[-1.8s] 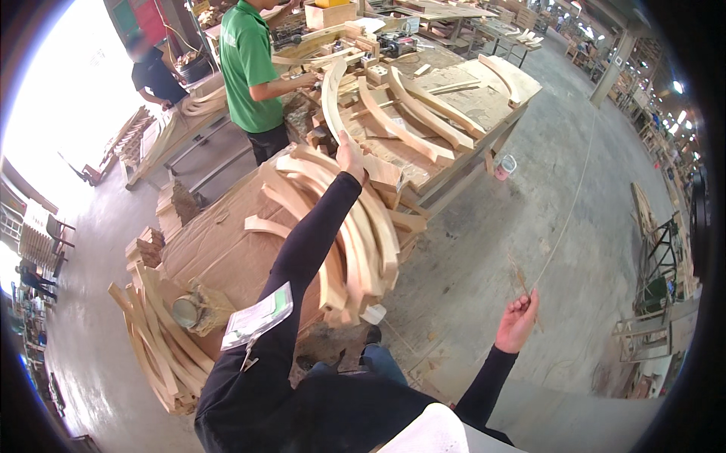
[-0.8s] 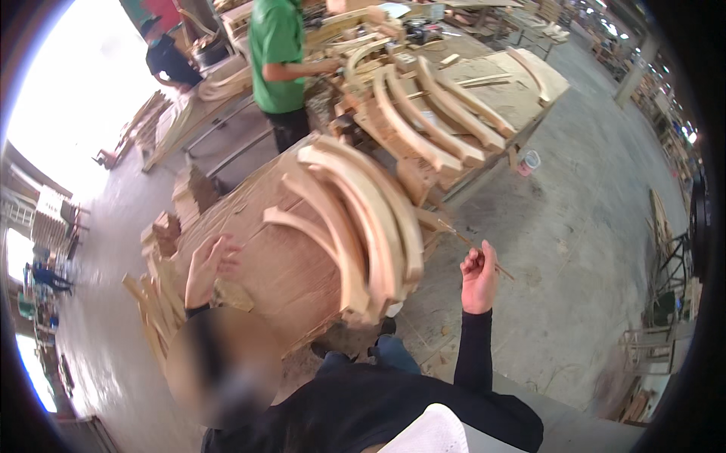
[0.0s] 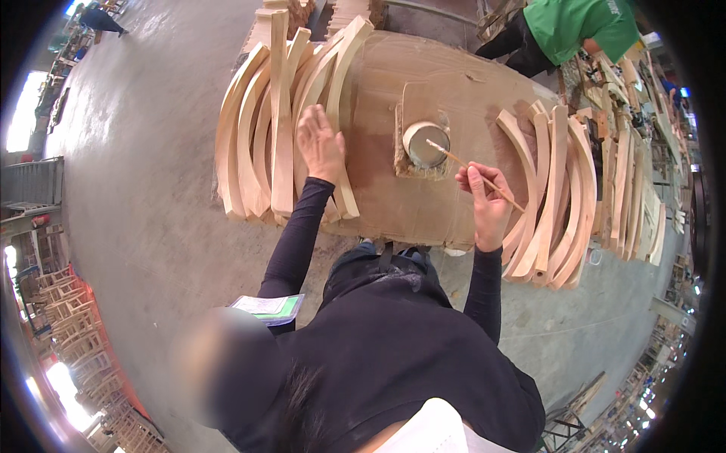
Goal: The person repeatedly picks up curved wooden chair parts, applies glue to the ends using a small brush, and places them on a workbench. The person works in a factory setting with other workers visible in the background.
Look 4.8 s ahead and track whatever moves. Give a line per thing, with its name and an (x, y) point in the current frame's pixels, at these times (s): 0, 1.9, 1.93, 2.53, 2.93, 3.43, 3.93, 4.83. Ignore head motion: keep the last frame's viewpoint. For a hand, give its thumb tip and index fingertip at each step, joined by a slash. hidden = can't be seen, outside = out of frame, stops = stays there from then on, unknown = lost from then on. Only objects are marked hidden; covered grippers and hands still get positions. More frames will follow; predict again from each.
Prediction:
thin wooden glue brush: (476, 174) (481, 193) (481, 192) (484, 185) (488, 193) (480, 168) (478, 167) (469, 167)
curved wooden chair part: (306, 102) (274, 301) (279, 306) (312, 269) (298, 250) (189, 290) (251, 276) (262, 253)
left hand: (339, 134)/(316, 108) (288, 282)/(287, 270) (291, 281)/(291, 272) (322, 264)/(317, 250) (345, 241)/(340, 222) (186, 271)/(160, 250) (258, 251)/(251, 245) (272, 244)/(268, 240)
right hand: (473, 171)/(472, 166) (481, 190)/(476, 186) (480, 188)/(475, 184) (487, 183)/(484, 179) (492, 191)/(490, 187) (478, 164)/(475, 159) (473, 158)/(470, 160) (457, 156)/(465, 165)

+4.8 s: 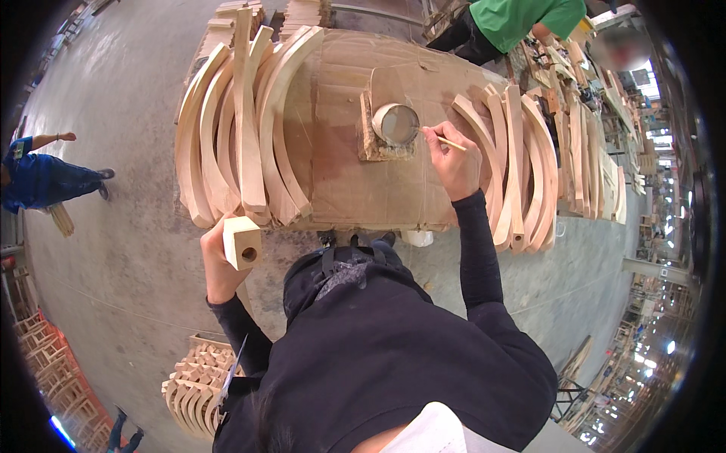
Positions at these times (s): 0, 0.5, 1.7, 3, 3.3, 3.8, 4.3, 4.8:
thin wooden glue brush: (440, 139) (439, 145) (433, 124) (428, 119) (428, 120) (427, 117) (421, 115) (421, 112)
curved wooden chair part: (239, 249) (241, 249) (254, 277) (250, 271) (248, 274) (248, 275) (246, 280) (253, 282)
left hand: (248, 239)/(244, 233) (250, 242)/(244, 237) (283, 247)/(281, 227) (271, 240)/(262, 220) (268, 244)/(260, 226) (265, 246)/(256, 223) (261, 246)/(256, 225) (259, 248)/(253, 233)
right hand: (428, 129)/(436, 138) (426, 136)/(432, 146) (417, 117)/(423, 128) (405, 115)/(416, 126) (406, 115)/(417, 127) (405, 114)/(416, 125) (403, 112)/(415, 123) (402, 108)/(415, 118)

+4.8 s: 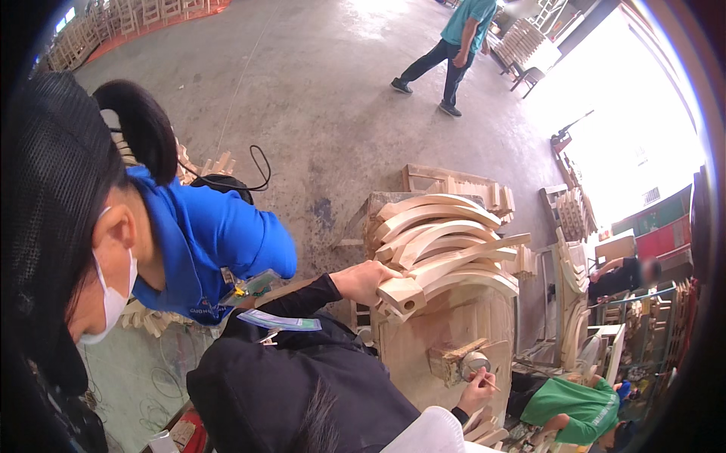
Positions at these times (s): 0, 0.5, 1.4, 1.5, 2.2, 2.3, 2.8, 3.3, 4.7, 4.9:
thin wooden glue brush: (484, 379) (474, 387) (465, 371) (465, 368) (469, 365) (469, 365) (470, 367) (471, 365) (466, 367) (465, 367)
curved wooden chair part: (346, 285) (388, 292) (417, 285) (419, 292) (417, 317) (415, 319) (424, 319) (420, 321) (401, 340) (399, 346)
left hand: (382, 293)/(396, 287) (391, 292)/(414, 278) (422, 294)/(432, 296) (418, 301)/(429, 302) (415, 325)/(420, 328) (415, 327)/(419, 331) (414, 326)/(418, 331) (413, 329)/(416, 331) (406, 349)/(408, 354) (401, 356)/(405, 359)
right hand: (484, 367)/(478, 377) (476, 375)/(468, 382) (466, 367)/(462, 371) stops

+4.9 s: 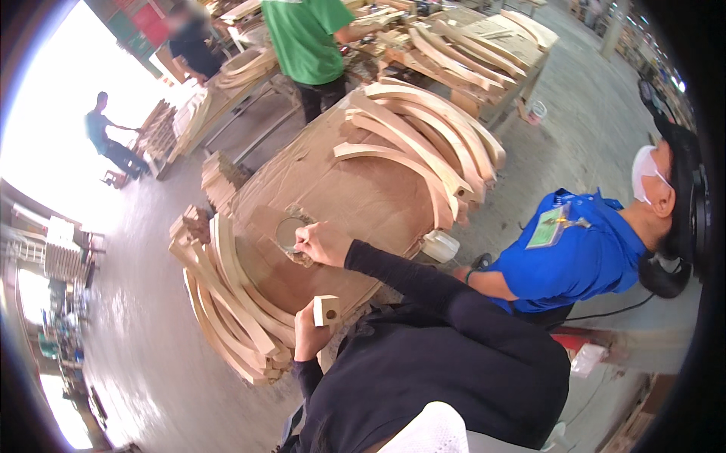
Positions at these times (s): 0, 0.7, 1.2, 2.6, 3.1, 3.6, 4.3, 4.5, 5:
thin wooden glue brush: (301, 242) (303, 240) (296, 239) (318, 223) (327, 221) (336, 219) (332, 219) (331, 215) (325, 210)
curved wooden chair part: (322, 328) (330, 319) (316, 327) (356, 315) (339, 320) (320, 316) (324, 320) stops
left hand: (331, 315)/(330, 312) (337, 311)/(337, 299) (324, 315)/(326, 311) (365, 306)/(352, 295) (350, 313)/(333, 303) (335, 301)/(325, 305) (334, 299)/(327, 298) (336, 298)/(330, 297) (331, 290)/(326, 290)
right hand: (297, 246)/(304, 243) (299, 245)/(308, 242) (293, 247)/(302, 244) (306, 225)/(312, 223) (310, 228)/(317, 225) (326, 221)/(325, 222) (323, 219)/(332, 219) (329, 212)/(333, 212) (328, 203)/(332, 206)

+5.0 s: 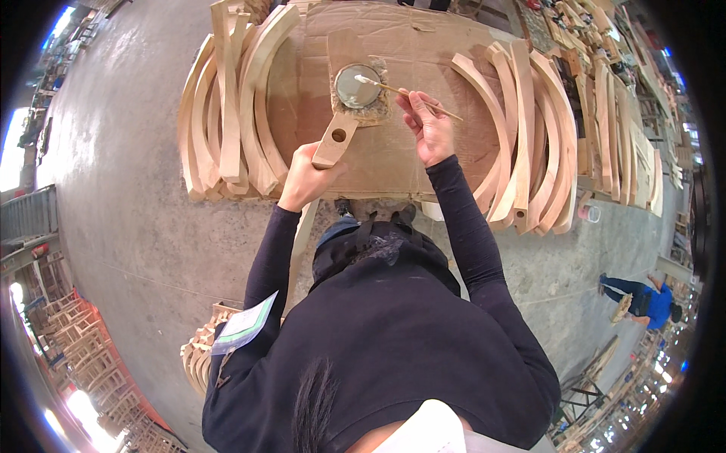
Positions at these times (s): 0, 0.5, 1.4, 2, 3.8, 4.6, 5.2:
thin wooden glue brush: (408, 95) (414, 126) (411, 146) (420, 140) (460, 101) (476, 136) (413, 159)
curved wooden chair part: (315, 187) (306, 197) (310, 200) (310, 204) (317, 211) (307, 216) (300, 211)
left hand: (343, 168)/(336, 163) (339, 156)/(336, 143) (342, 156)/(342, 141) (343, 158)/(340, 146) (364, 152)/(359, 130) (354, 145)/(349, 141) (341, 143)/(333, 141)
right hand: (419, 93)/(419, 98) (436, 118)/(438, 134) (422, 145)/(434, 146) (437, 143)/(445, 142) (403, 116)/(430, 107) (471, 129)/(505, 135) (430, 171)/(450, 165)

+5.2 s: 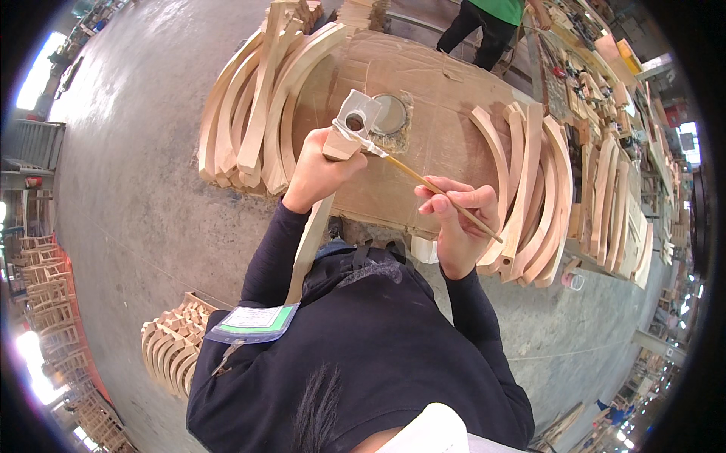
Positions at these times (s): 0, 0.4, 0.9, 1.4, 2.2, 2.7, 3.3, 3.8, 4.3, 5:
thin wooden glue brush: (425, 183) (435, 158) (442, 194) (559, 306) (558, 357) (558, 353) (554, 355) (570, 339) hidden hidden
curved wooden chair part: (324, 198) (328, 203) (323, 177) (463, 173) (634, 226) (622, 203) (613, 198) (618, 213) stops
left hand: (362, 159)/(355, 156) (367, 164)/(360, 160) (355, 152)/(346, 149) (455, 194)/(468, 182) (606, 238)/(607, 249) (599, 220)/(604, 232) (599, 220)/(603, 220) (572, 266)/(584, 262) (448, 281)/(452, 253) (376, 252)/(386, 224)
right hand: (437, 196)/(456, 196) (443, 172)/(462, 174) (435, 202)/(440, 213) (557, 307)/(554, 313) (556, 357)/(554, 360) (556, 354)/(554, 356) (552, 357)/(550, 359) (566, 341)/(566, 340) (559, 233)/(559, 228) (551, 229)/(558, 235)

